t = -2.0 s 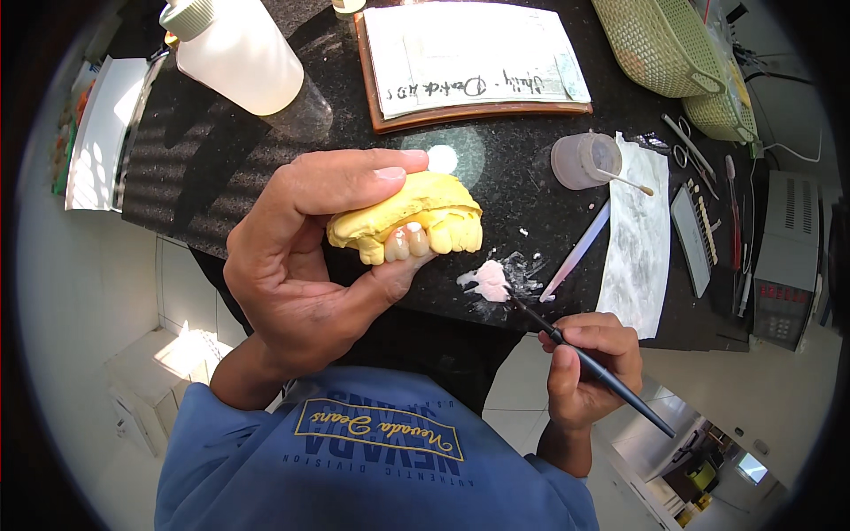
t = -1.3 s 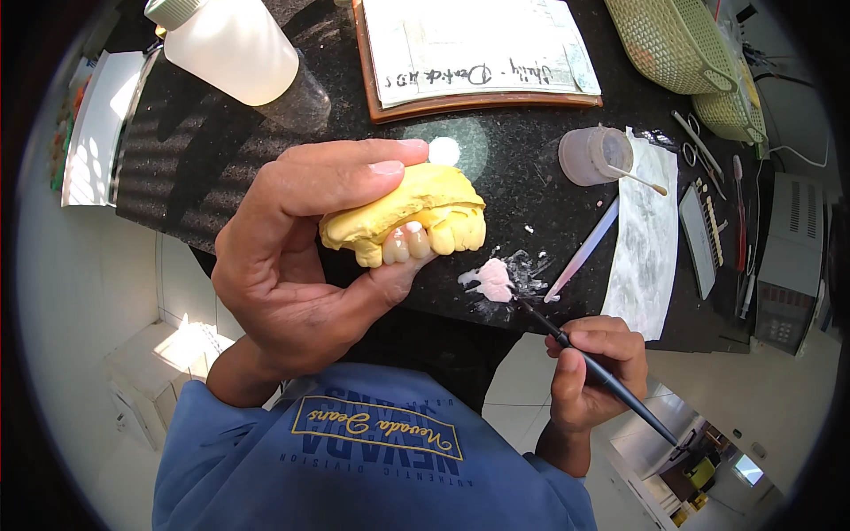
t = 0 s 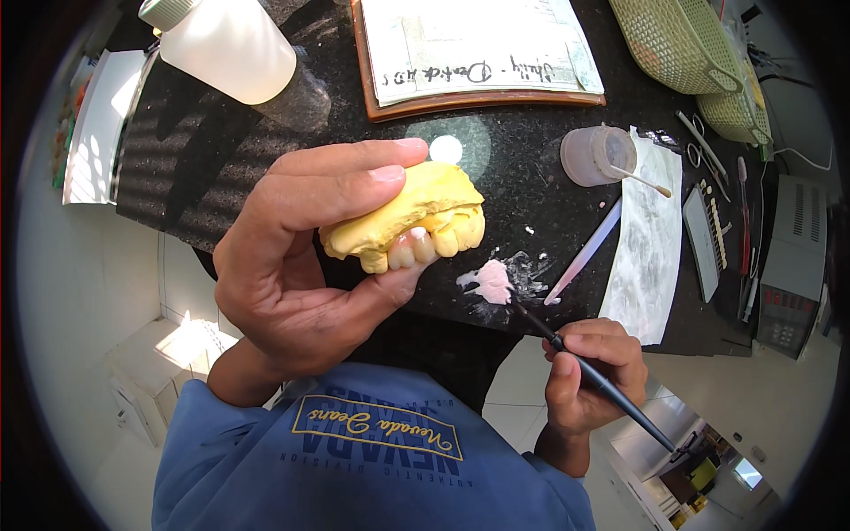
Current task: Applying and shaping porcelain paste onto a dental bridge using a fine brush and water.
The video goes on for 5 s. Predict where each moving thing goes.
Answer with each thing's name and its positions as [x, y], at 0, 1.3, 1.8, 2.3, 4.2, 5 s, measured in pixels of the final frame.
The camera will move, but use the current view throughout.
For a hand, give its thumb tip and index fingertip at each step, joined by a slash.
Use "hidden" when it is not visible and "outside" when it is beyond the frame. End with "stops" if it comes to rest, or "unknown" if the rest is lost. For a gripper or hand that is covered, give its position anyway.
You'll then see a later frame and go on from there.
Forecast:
yellow dental cast with bridge: [406, 216] [425, 221] [427, 222] [428, 224] [412, 215] [415, 217]
black fine-tipped brush: [595, 377] [566, 347] [552, 348] [549, 350] [588, 378] [586, 375]
left hand: [411, 237]/[386, 177] [436, 244]/[413, 190] [442, 248]/[418, 191] [449, 247]/[420, 189] [411, 234]/[393, 177] [416, 238]/[396, 178]
right hand: [550, 349]/[570, 339] [550, 366]/[585, 326] [523, 355]/[561, 328] [522, 349]/[557, 326] [557, 349]/[575, 335] [556, 350]/[569, 340]

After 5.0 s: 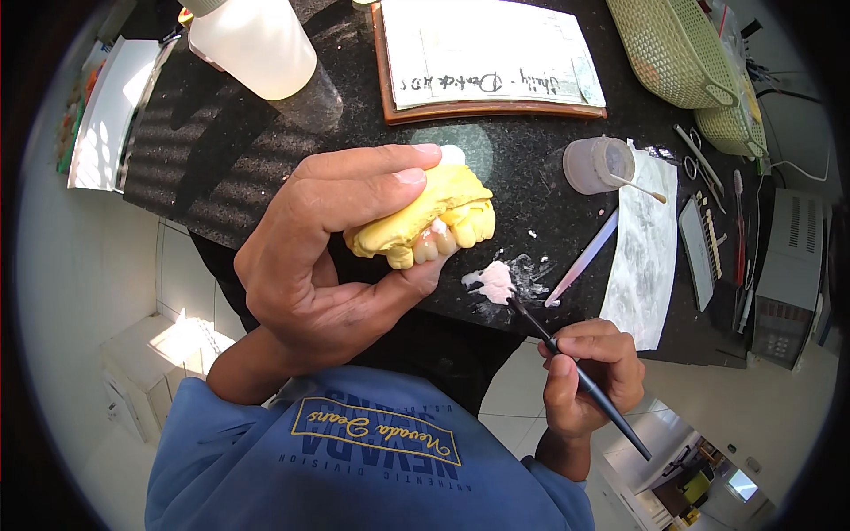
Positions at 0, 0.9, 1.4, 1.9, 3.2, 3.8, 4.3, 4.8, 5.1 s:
yellow dental cast with bridge: [425, 215] [426, 217] [425, 217] [433, 219] [433, 222] [431, 224] [428, 224] [420, 222] [527, 310]
black fine-tipped brush: [583, 377] [586, 372] [585, 370] [591, 369] [539, 371] [531, 373] [534, 371] [667, 388] [622, 374]
left hand: [424, 237]/[411, 176] [425, 234]/[414, 177] [427, 235]/[418, 178] [437, 235]/[423, 184] [439, 235]/[414, 189] [436, 239]/[413, 187] [438, 241]/[410, 191] [423, 243]/[390, 186] [514, 321]/[529, 288]
right hand: [554, 353]/[566, 343] [554, 349]/[567, 339] [552, 348]/[564, 338] [566, 384]/[587, 357] [510, 362]/[544, 345] [507, 365]/[535, 348] [506, 361]/[537, 346] [628, 364]/[665, 332] [586, 348]/[605, 331]

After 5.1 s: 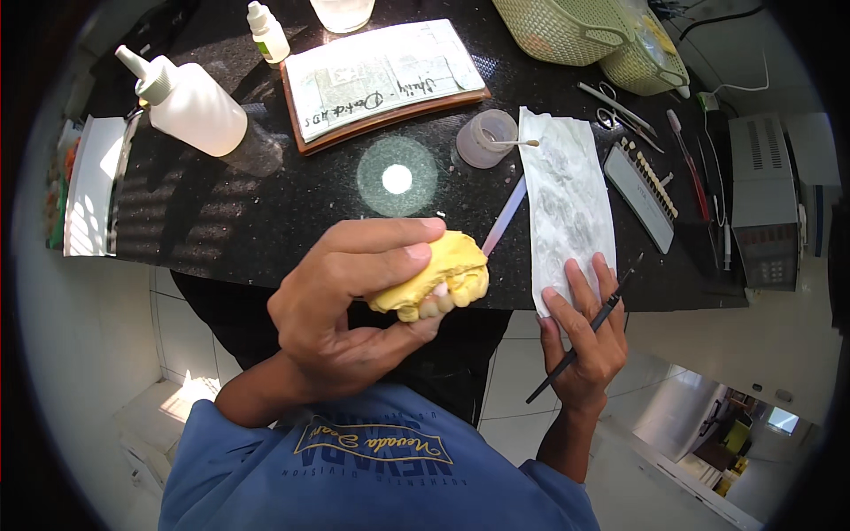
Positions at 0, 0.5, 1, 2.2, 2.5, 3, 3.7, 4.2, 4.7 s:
yellow dental cast with bridge: [433, 276] [479, 297] [497, 289] [478, 284] [432, 268] [335, 226] [340, 232] [333, 241] [376, 260]
black fine-tipped brush: [587, 333] [592, 360] [579, 345] [585, 320] [629, 349] [546, 325] [538, 326] [555, 325] [495, 291]
white paper tissue: [568, 212] [552, 229] [551, 217] [565, 217] [552, 209] stops
left hand: [433, 292]/[418, 253] [487, 307]/[482, 280] [495, 307]/[499, 274] [487, 305]/[472, 266] [432, 287]/[412, 242] [341, 243]/[323, 195] [356, 251]/[336, 200] [356, 260]/[328, 205] [390, 282]/[371, 216]
right hand: [544, 316]/[556, 295] [526, 332]/[531, 304] [503, 324]/[514, 295] [540, 297]/[558, 273] [644, 397]/[647, 288] [509, 313]/[518, 295] [500, 310]/[512, 293] [525, 318]/[543, 293] [424, 306]/[464, 269]

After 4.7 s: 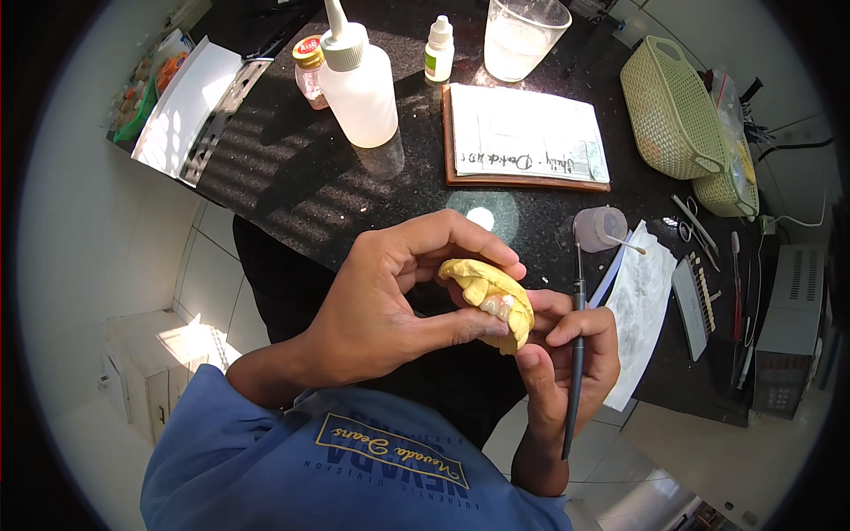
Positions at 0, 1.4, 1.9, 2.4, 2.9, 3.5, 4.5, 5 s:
yellow dental cast with bridge: [493, 301] [434, 392] [434, 395] [433, 299] [467, 269] [472, 273] [477, 320] [468, 324]
black fine-tipped brush: [578, 356] [592, 380] [592, 380] [599, 382] [597, 379] [596, 384] [581, 384] [563, 392]
left hand: [503, 324]/[506, 264] [442, 411]/[441, 354] [429, 425]/[433, 354] [418, 331]/[405, 259] [448, 292]/[438, 254] [457, 298]/[451, 260] [472, 342]/[477, 278] [463, 352]/[473, 288]
right hand: [518, 352]/[557, 331] [570, 368]/[583, 359] [568, 365]/[582, 356] [570, 367]/[583, 357] [570, 364]/[581, 354] [570, 365]/[581, 358] [601, 415]/[604, 382] [564, 414]/[583, 390]

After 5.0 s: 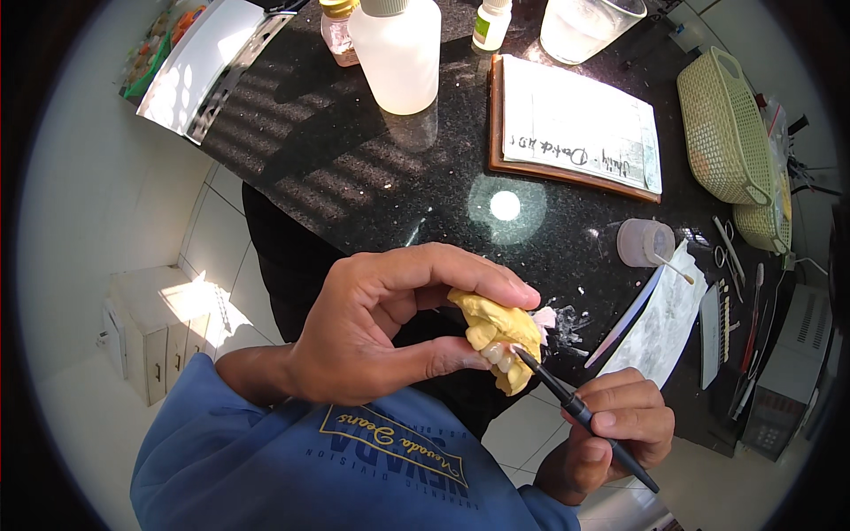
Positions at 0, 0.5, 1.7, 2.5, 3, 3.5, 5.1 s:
yellow dental cast with bridge: [501, 337] hidden [501, 346] [486, 362] [534, 414] [551, 407] [505, 397]
black fine-tipped brush: [587, 419] [585, 420] [586, 426] [674, 441] [632, 434] [624, 446] [680, 414]
white paper tissue: [661, 321] [661, 321] [661, 321] [661, 321] [664, 337] [646, 346] [665, 325]
right hand: [585, 444]/[606, 420] [577, 443]/[599, 417] [577, 449]/[601, 427] [653, 438]/[671, 408] [596, 401]/[606, 388] [558, 430]/[577, 415] [658, 431]/[670, 375]

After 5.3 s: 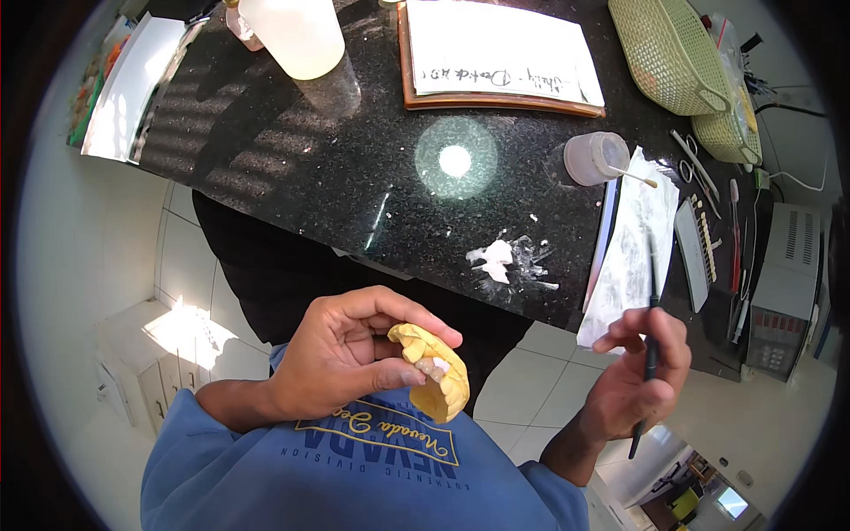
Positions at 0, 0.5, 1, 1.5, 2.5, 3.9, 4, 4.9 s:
yellow dental cast with bridge: [433, 369] [423, 359] [418, 352] [423, 354] [418, 328] [430, 338] stops
black fine-tipped brush: [651, 348] [584, 345] [586, 345] [584, 343] [588, 343] [505, 422] stops
left hand: [421, 376]/[438, 324] [415, 354]/[441, 314] [423, 358]/[450, 315] [423, 356]/[455, 322] [402, 315]/[461, 275] [420, 356]/[437, 273] stops
right hand: [672, 400]/[650, 309] [557, 331]/[573, 310] [559, 330]/[573, 314] [554, 328]/[567, 314] [571, 339]/[584, 321] [464, 419]/[505, 404] [461, 415]/[500, 400] [469, 415]/[507, 404]

